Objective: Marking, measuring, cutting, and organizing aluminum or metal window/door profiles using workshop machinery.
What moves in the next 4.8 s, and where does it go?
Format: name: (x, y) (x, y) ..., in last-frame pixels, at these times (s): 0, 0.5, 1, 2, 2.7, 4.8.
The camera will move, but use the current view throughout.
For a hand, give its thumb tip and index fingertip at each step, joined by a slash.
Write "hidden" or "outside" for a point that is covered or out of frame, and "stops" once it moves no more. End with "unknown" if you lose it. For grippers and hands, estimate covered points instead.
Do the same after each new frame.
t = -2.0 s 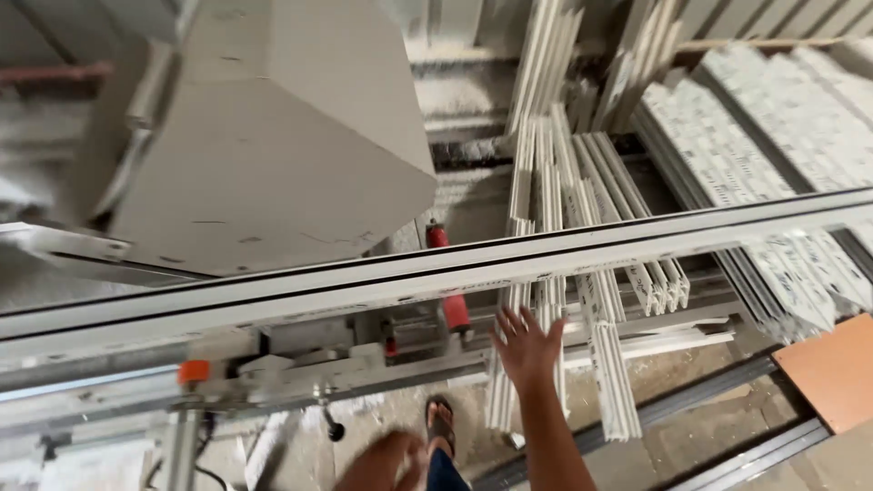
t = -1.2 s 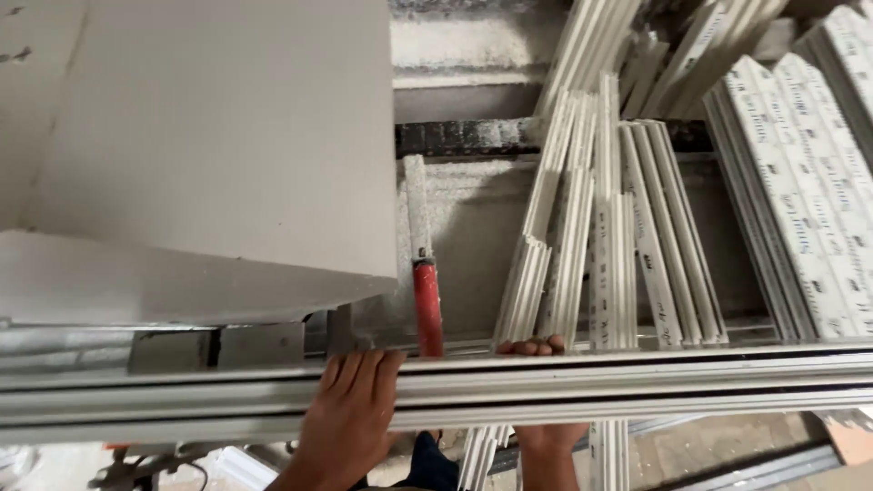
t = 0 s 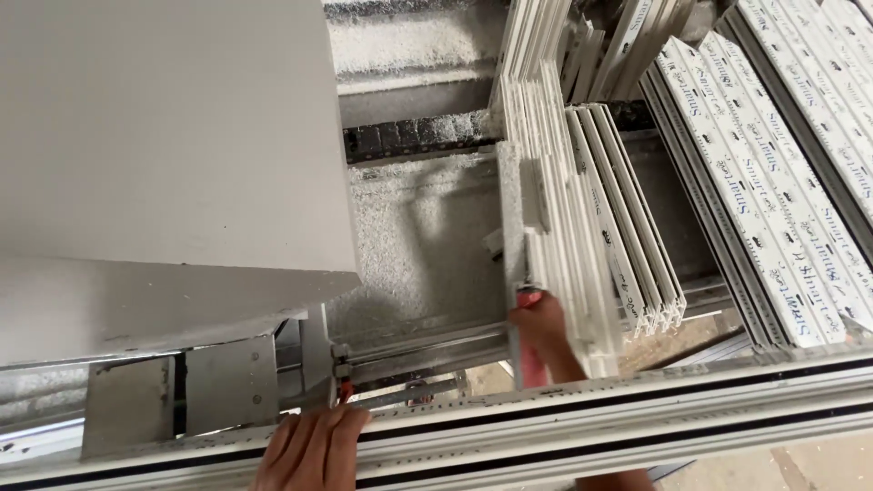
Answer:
long white window profile with black seals: (477, 436) (471, 417) (483, 414) (498, 399) (473, 351) (74, 486)
red roller support arm: (529, 330) (550, 307) (568, 307) (564, 286) (559, 268) hidden
left hand: (362, 430)/(352, 412) (374, 424)/(352, 407) (360, 413)/(348, 408) (360, 406)/(351, 402) (393, 396)/(381, 330) outside
right hand: (513, 316)/(520, 305) (534, 291)/(539, 282) (550, 294)/(552, 285) (543, 259)/(542, 256) (546, 385)/(550, 378) outside

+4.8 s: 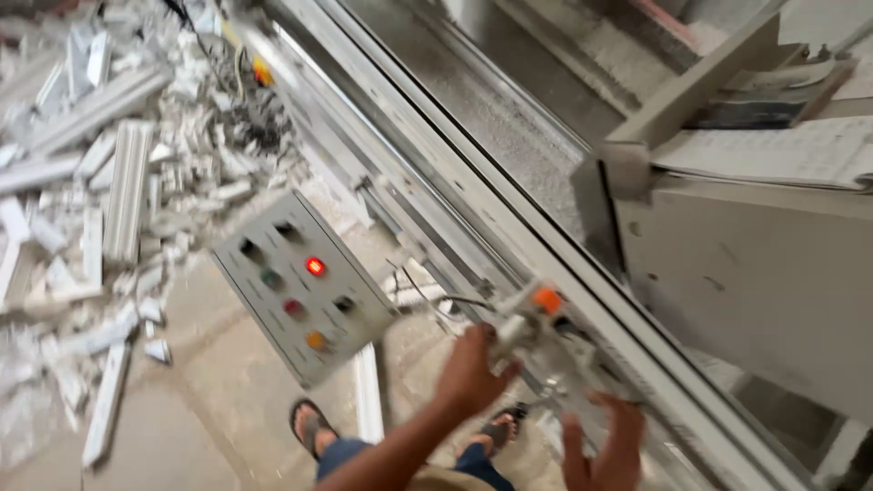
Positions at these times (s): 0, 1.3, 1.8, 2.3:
long white window profile with black seals: (525, 252) (525, 252) (387, 73) (377, 97)
left hand: (516, 361)/(491, 332) (281, 173)/(285, 171) (360, 86)/(392, 22) (351, 80)/(389, 50)

